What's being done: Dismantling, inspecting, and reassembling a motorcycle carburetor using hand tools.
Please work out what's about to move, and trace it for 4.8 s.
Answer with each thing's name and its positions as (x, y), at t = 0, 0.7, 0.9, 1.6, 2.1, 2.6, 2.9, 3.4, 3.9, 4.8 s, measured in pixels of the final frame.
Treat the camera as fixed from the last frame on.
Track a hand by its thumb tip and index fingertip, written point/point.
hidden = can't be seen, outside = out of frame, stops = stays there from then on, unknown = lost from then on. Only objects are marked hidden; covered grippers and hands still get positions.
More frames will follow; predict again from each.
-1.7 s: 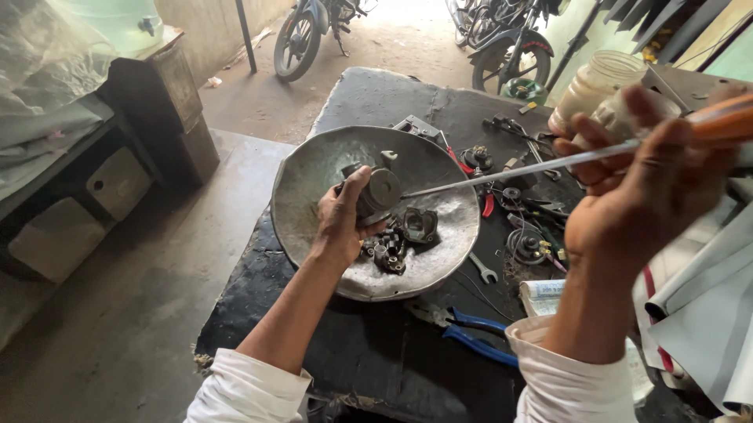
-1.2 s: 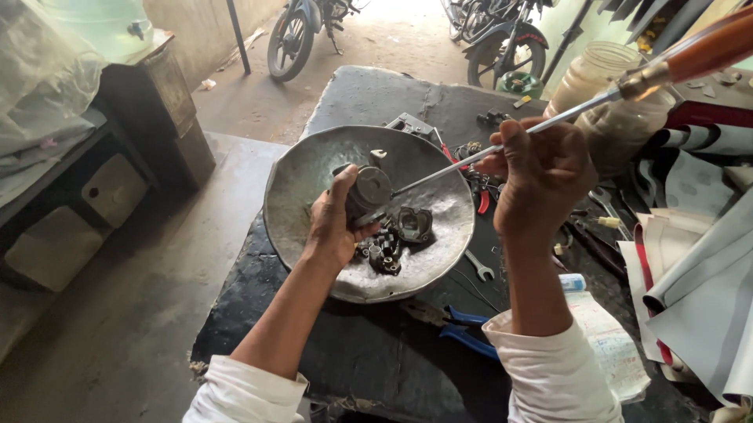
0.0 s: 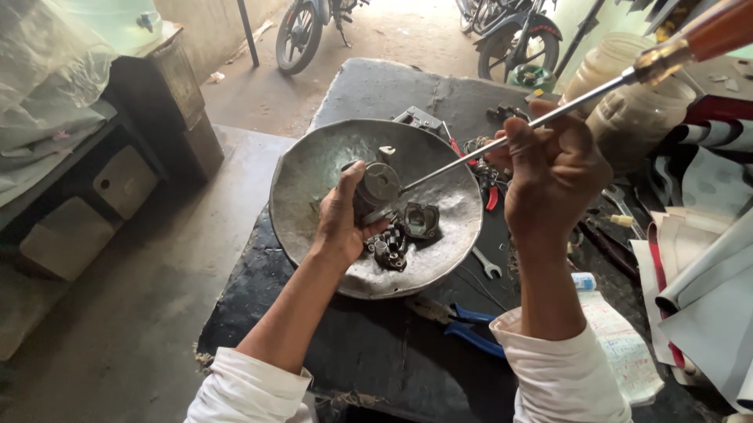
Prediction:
long screwdriver with orange handle: (582, 100) (579, 99) (583, 93) (583, 99) (581, 104) (586, 115) (587, 117) (593, 117) (538, 117) (541, 152)
round metal carburetor cap: (381, 182) (384, 186) (384, 184) (381, 181) (378, 182) (375, 178) (373, 178) (371, 176) (363, 174) (363, 172)
left hand: (358, 167)/(373, 176) (362, 169)/(368, 180) (361, 170)/(367, 179) (358, 169)/(367, 179) (357, 168)/(363, 179) (353, 165)/(367, 176) (352, 165)/(366, 176) (346, 163)/(363, 173) (336, 165)/(355, 167) (338, 162)/(355, 168)
right hand: (513, 123)/(524, 107) (515, 127)/(515, 99) (509, 122)/(524, 112) (519, 119)/(515, 123) (512, 122)/(529, 98) (516, 131)/(538, 96) (520, 128)/(541, 99) (531, 125)/(546, 102) (470, 144)/(471, 139) (521, 158)/(525, 171)

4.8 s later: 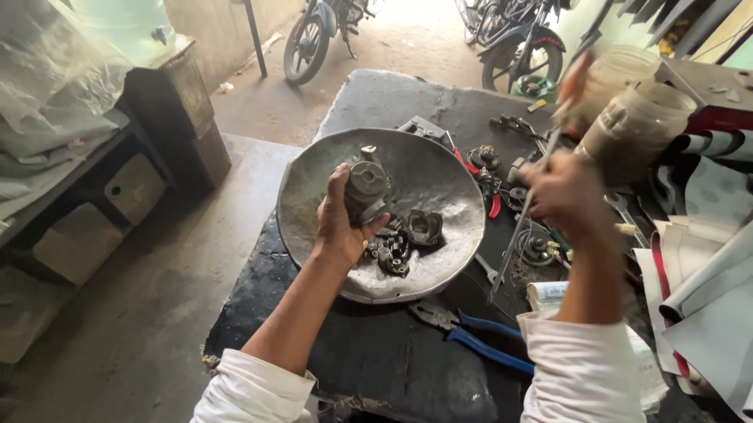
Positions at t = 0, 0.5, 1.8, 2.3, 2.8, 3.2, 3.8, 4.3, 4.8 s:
long screwdriver with orange handle: (544, 162) (486, 225) hidden (486, 277) (486, 277) (486, 277) (486, 277) (486, 277) hidden
metal carburetor body: (364, 192) (367, 193) (366, 190) (345, 180) (369, 193) (372, 195) (366, 192) (369, 198) (372, 197)
round metal carburetor cap: (368, 179) (379, 182) (440, 158) (441, 181) (413, 213) stops
thin coil spring: hidden hidden (404, 178) (380, 151) (402, 183) (415, 181) (439, 197) hidden hidden
black throttle slide with diaphragm and needle: hidden hidden (376, 187) (351, 172) (376, 188) (380, 190) (374, 187) (378, 190) (384, 193)
left hand: (344, 169)/(360, 175) (354, 170)/(368, 177) (358, 168)/(364, 185) (326, 156)/(336, 172) (356, 167)/(368, 182) (360, 168)/(375, 185) (344, 166)/(366, 177) (350, 166)/(374, 178) (359, 170)/(371, 182)
right hand: (523, 168)/(528, 181) (489, 195)/(499, 206) (449, 151)/(444, 143) (443, 176)/(442, 182) (411, 194)/(413, 169) (399, 191)/(398, 175) (440, 199)/(436, 186) (412, 192)/(407, 184) (370, 228)/(381, 200)

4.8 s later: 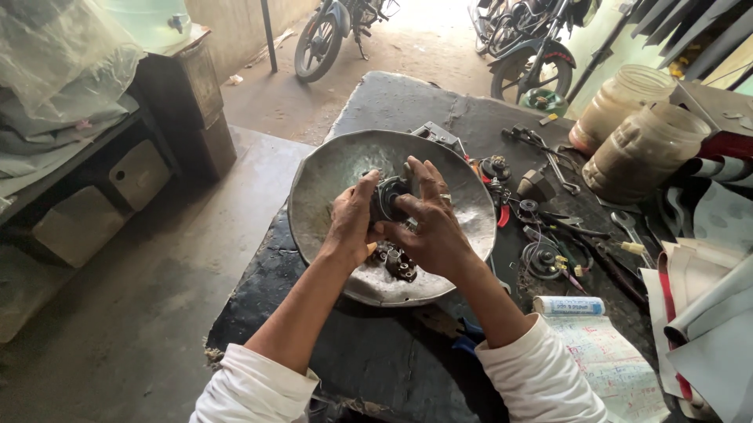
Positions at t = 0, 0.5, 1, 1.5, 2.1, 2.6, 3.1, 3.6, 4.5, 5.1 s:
metal carburetor body: (386, 200) (386, 198) (368, 189) (372, 198) (382, 205) (386, 203) (369, 204) stops
black throttle slide with diaphragm and needle: (395, 196) (399, 197) (421, 182) (435, 184) (443, 185) (437, 183) (407, 205) (438, 244) stops
left hand: (372, 172)/(382, 185) (371, 171)/(377, 188) (353, 164)/(355, 185) (387, 187)/(360, 188) (394, 177)/(367, 198) (401, 183)/(357, 179) (400, 202)/(399, 199) (427, 246)/(426, 244) (428, 254)/(430, 259) (430, 250)/(432, 257)
right hand: (380, 231)/(392, 204) (387, 223)/(399, 206) (437, 177)/(430, 176) (454, 179)/(448, 175) (461, 182)/(454, 174) (452, 176)/(441, 173) (434, 209)/(435, 196) (440, 257)/(442, 240) (449, 260)/(451, 244) (458, 254)/(458, 238)

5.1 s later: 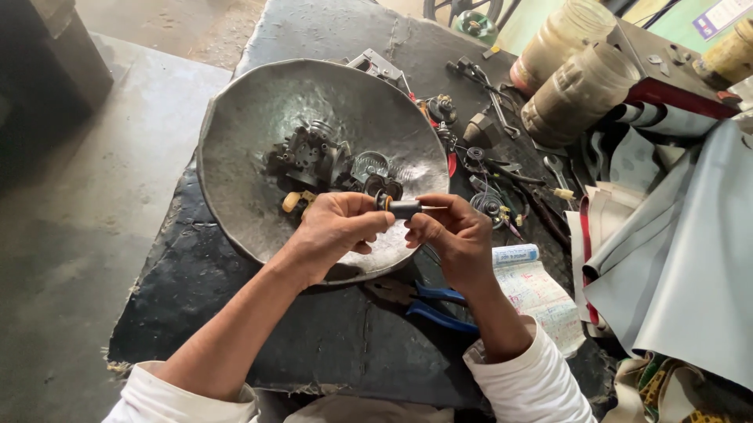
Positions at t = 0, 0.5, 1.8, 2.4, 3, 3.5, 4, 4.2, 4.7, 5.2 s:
black throttle slide with diaphragm and needle: (399, 208) (399, 210) (405, 217) (402, 218) (404, 222) (403, 223) (413, 214) (414, 209) stops
left hand: (389, 215)/(390, 222) (384, 207)/(385, 218) (390, 214)/(396, 218) (388, 206)/(394, 218) (388, 208)/(394, 223) (388, 204)/(393, 222) (382, 201)/(386, 218) (398, 214)/(395, 224) (388, 199)/(398, 209) (386, 206)/(395, 208)
right hand: (419, 218)/(417, 199) (429, 207)/(418, 200) (429, 212)/(413, 215) (417, 231)/(413, 210) (423, 232)/(413, 209) (416, 238)/(405, 211) (424, 224)/(427, 198) (423, 223)/(428, 199) (430, 216)/(439, 198) (427, 214)/(433, 198)

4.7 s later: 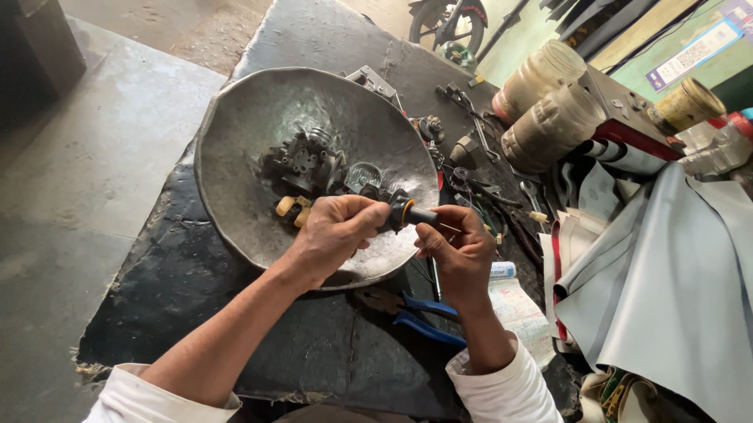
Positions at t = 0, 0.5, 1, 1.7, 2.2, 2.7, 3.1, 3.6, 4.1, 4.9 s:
black throttle slide with diaphragm and needle: (413, 215) (407, 214) (407, 213) (404, 212) (404, 214) (402, 215) (401, 217) (401, 214) (394, 222) (399, 218)
left hand: (384, 208)/(391, 219) (381, 215)/(387, 218) (386, 221)/(383, 218) (386, 220)/(386, 221) (390, 222)/(385, 220) (380, 207)/(388, 221) (386, 215)/(384, 225) (371, 196)/(380, 211) (378, 202)/(389, 215) (374, 202)/(383, 213)
right hand: (422, 228)/(431, 212) (419, 227)/(424, 212) (418, 226)/(423, 215) (412, 226)/(417, 213) (412, 227)/(418, 215) (421, 219)/(419, 221) (424, 217)/(418, 230) (417, 224)/(417, 214) (416, 221)/(410, 229) (427, 211)/(417, 236)

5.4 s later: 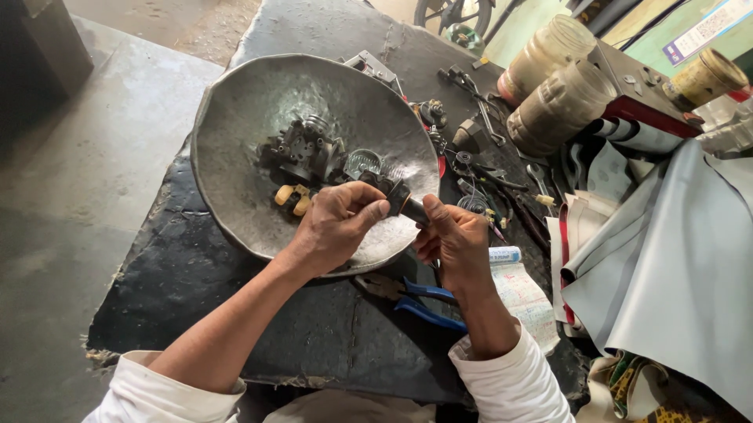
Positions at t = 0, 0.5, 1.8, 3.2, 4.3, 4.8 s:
long screwdriver with orange handle: (439, 267) (439, 267) (439, 267) (439, 267) (616, 260) (599, 226)
black throttle slide with diaphragm and needle: (407, 204) (394, 204) (426, 228) (330, 159) (343, 190) (325, 174)
left hand: (387, 207)/(386, 207) (371, 196)/(374, 204) (410, 251)/(423, 201) (332, 178)/(329, 159) (328, 195)/(352, 167) (323, 184)/(331, 149)
right hand: (435, 198)/(424, 226) (444, 207)/(412, 205) (433, 198)/(415, 203) (471, 186)/(466, 193) (657, 263)/(630, 214) (589, 209)/(588, 202)

